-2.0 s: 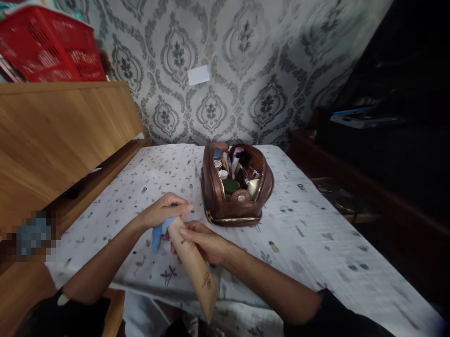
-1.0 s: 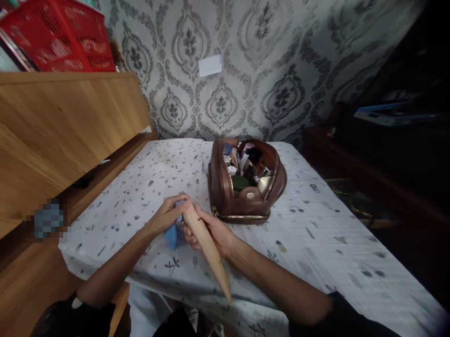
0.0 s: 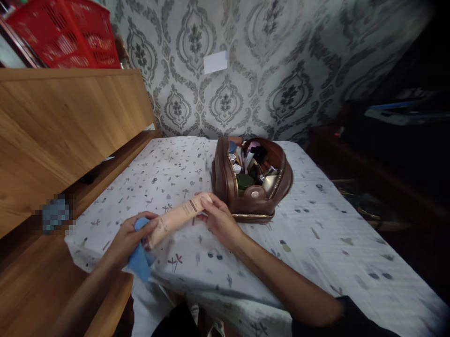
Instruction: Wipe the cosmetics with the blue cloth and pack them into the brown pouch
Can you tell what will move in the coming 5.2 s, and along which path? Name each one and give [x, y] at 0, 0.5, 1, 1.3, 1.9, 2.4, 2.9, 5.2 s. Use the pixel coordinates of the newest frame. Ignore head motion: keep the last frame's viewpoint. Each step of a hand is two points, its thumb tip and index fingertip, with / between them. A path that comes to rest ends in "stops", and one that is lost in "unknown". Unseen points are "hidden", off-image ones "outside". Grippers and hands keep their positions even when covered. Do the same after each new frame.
beige cosmetic tube: [178, 218] [162, 220] [215, 193] [276, 153] [254, 150] [253, 157] [251, 159] [254, 165]
blue cloth: [140, 255] [134, 216] [178, 204] [213, 195] [194, 208] [193, 216] [192, 223] [215, 198]
left hand: [161, 220]/[158, 221] [134, 175]/[135, 182] unknown
right hand: [201, 199]/[198, 199] [174, 257]/[182, 239] [227, 236]/[225, 226] [283, 168]/[289, 175] [260, 159]/[266, 156] [258, 163]/[261, 163] [262, 174]/[261, 174] unknown

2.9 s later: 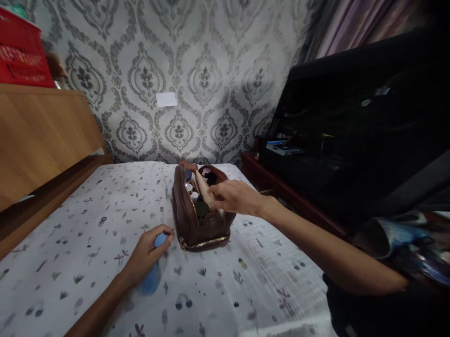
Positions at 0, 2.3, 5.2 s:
blue cloth: [153, 271] [178, 232] [132, 209]
left hand: [173, 234]/[172, 240] [181, 187]/[180, 178] [180, 158]/[181, 171]

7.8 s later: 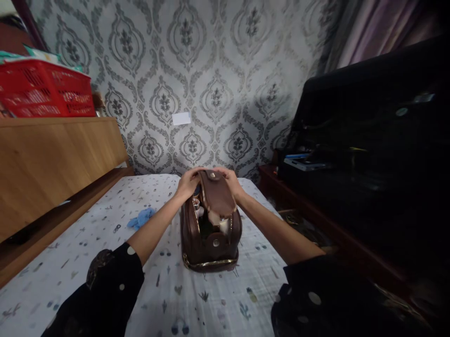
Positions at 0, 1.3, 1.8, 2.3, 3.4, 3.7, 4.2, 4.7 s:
left hand: [202, 176]/[207, 172] [205, 200]/[207, 189] [203, 196]/[205, 184] [203, 200]/[207, 190] [208, 212]/[206, 198] [209, 213]/[200, 189] [220, 239]/[210, 197] [200, 207]/[196, 188]

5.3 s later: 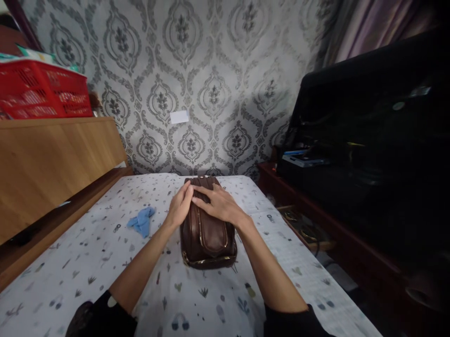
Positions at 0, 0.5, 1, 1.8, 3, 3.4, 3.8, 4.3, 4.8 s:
left hand: [191, 186]/[191, 181] [191, 175]/[189, 177] [198, 174]/[195, 173] [198, 172]/[195, 170] unknown

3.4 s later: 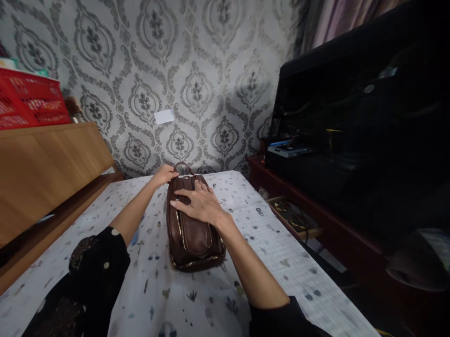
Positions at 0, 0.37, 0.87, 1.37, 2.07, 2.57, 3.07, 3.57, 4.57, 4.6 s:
left hand: [181, 172]/[176, 177] [181, 175]/[176, 177] [196, 167]/[193, 170] [195, 172]/[189, 175] [175, 176]/[173, 179] [185, 174]/[188, 171] [194, 170]/[193, 175] [185, 172]/[186, 168] [184, 178]/[188, 175] [187, 178]/[190, 175]
right hand: [170, 202]/[175, 192] [170, 202]/[175, 192] [170, 202]/[175, 192] [170, 202]/[175, 192] [170, 202]/[176, 189] [170, 202]/[176, 190] [171, 201]/[175, 193] [171, 201]/[177, 190] [183, 206]/[183, 198] [183, 206]/[183, 198]

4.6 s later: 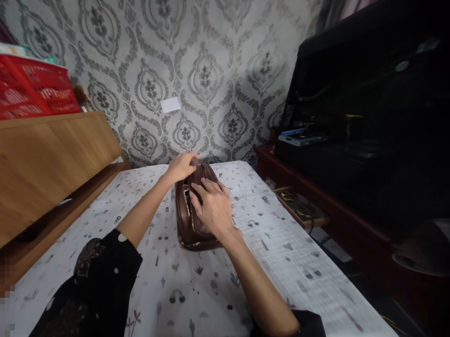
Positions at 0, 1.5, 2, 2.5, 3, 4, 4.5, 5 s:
left hand: [195, 166]/[198, 163] [190, 166]/[193, 167] [188, 167]/[188, 167] [184, 168]/[190, 164] [198, 171]/[199, 168] [189, 166]/[183, 172] [185, 175]/[178, 184] [207, 170]/[204, 174]
right hand: [192, 191]/[192, 185] [185, 200]/[196, 183] [182, 202]/[194, 184] stops

